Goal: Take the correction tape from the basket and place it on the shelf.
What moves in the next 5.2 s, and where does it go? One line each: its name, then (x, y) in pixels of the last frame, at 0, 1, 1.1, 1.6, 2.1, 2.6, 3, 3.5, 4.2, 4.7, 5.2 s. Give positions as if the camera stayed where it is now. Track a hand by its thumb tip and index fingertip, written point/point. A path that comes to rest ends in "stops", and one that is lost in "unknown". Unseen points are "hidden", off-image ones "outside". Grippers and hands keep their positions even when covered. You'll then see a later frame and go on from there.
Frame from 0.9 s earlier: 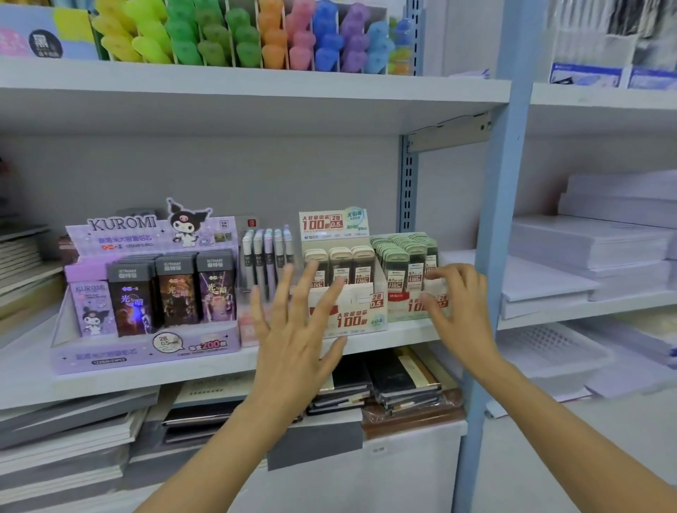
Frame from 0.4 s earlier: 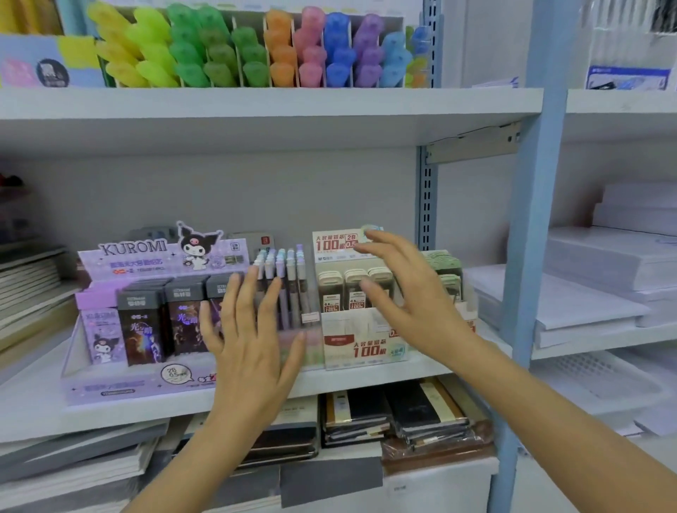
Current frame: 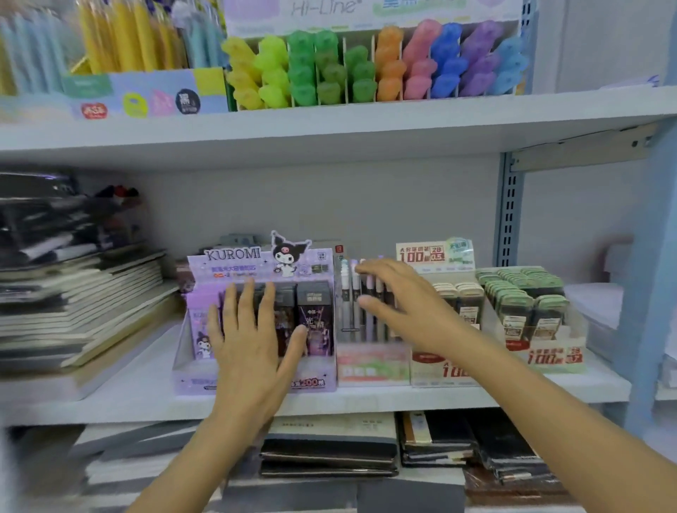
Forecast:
green-capped pencil lead case: (547, 319) (547, 319) (547, 319) (547, 319) (547, 319) (547, 319) (547, 319) (547, 319) (534, 311) (548, 285) (569, 255)
left hand: (300, 322)/(271, 286) (255, 311)/(249, 283) (256, 312)/(243, 286) (270, 322)/(245, 280) (346, 359)/(335, 315) (428, 322)/(412, 263) (509, 337)/(487, 277) (532, 314)/(504, 263) (525, 308)/(507, 257) (517, 303)/(520, 261) (513, 301)/(517, 263)
right hand: (357, 296)/(355, 258) (264, 307)/(258, 274) (271, 314)/(266, 271) (299, 295)/(286, 257) (360, 296)/(351, 261) (493, 263)/(491, 222) (533, 294)/(522, 258) (559, 293)/(545, 260) (535, 299)/(524, 277) (567, 256)/(552, 246) (602, 234)/(593, 223)

